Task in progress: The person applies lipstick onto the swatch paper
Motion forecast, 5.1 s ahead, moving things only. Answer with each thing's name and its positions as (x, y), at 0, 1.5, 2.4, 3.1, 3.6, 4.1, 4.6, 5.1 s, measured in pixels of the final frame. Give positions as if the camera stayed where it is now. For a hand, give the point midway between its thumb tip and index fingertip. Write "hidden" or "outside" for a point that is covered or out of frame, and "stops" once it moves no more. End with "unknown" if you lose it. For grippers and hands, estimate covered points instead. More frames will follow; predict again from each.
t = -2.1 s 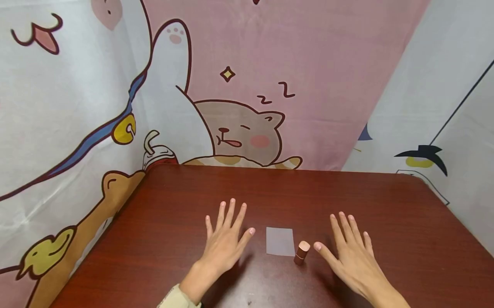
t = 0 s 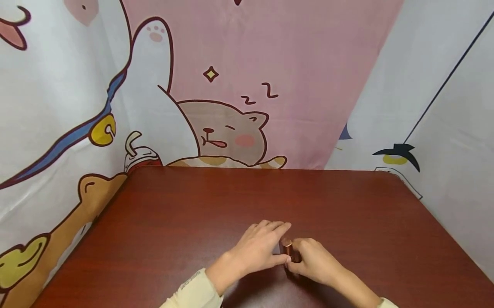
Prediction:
rose-gold lipstick cap: (287, 247) (262, 248) (229, 247) (225, 260) stops
rose-gold tube of red lipstick: (289, 263) (298, 250) (310, 235) (307, 236) (294, 236) (288, 242) (286, 250) (288, 246)
left hand: (296, 241) (267, 252) (235, 253) (234, 263) (287, 237) (300, 242) stops
right hand: (295, 262) (315, 259) (314, 247) (309, 247) (294, 249) (289, 263) stops

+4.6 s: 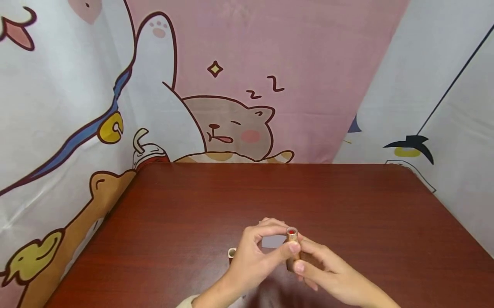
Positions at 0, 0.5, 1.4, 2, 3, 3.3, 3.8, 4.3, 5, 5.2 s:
rose-gold tube of red lipstick: (293, 248) (294, 243) (299, 249) (308, 228) (288, 216) (285, 217) (281, 217) (281, 226) (282, 237) (286, 225)
left hand: (306, 243) (307, 240) (309, 250) (298, 235) (282, 256) (281, 258) unknown
right hand: (296, 263) (297, 260) (304, 257) (315, 234) (293, 217) (291, 218) (284, 219) (283, 229) (286, 238) (289, 227)

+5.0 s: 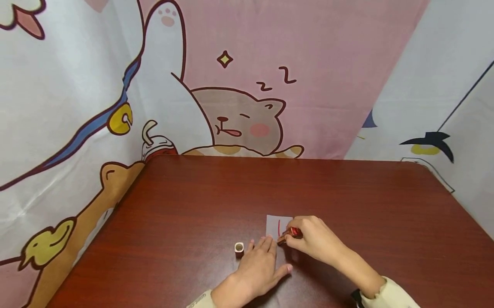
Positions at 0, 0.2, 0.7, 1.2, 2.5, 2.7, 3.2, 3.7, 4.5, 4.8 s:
rose-gold lipstick cap: (239, 250) (239, 250) (239, 250) (239, 250) (239, 250) (239, 250) (239, 249) (238, 249) (254, 247) (254, 246)
rose-gold tube of red lipstick: (290, 234) (295, 223) (301, 213) (294, 221) (289, 226) (289, 228) (293, 227) (286, 231) (281, 244) (283, 246)
left hand: (289, 254) (288, 253) (300, 238) (296, 220) (292, 222) (291, 220) (271, 230) (246, 254) (262, 255) (261, 255)
right hand: (294, 235) (298, 225) (309, 215) (302, 223) (296, 231) (297, 230) (301, 231) (295, 235) (288, 247) (291, 250)

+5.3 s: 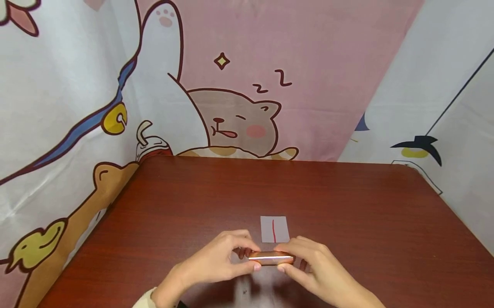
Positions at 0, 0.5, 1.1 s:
rose-gold lipstick cap: (260, 258) (268, 258) (298, 237)
rose-gold tube of red lipstick: (283, 258) (288, 265) (297, 247)
left hand: (266, 265) (279, 267) (258, 247)
right hand: (283, 260) (279, 268) (302, 246)

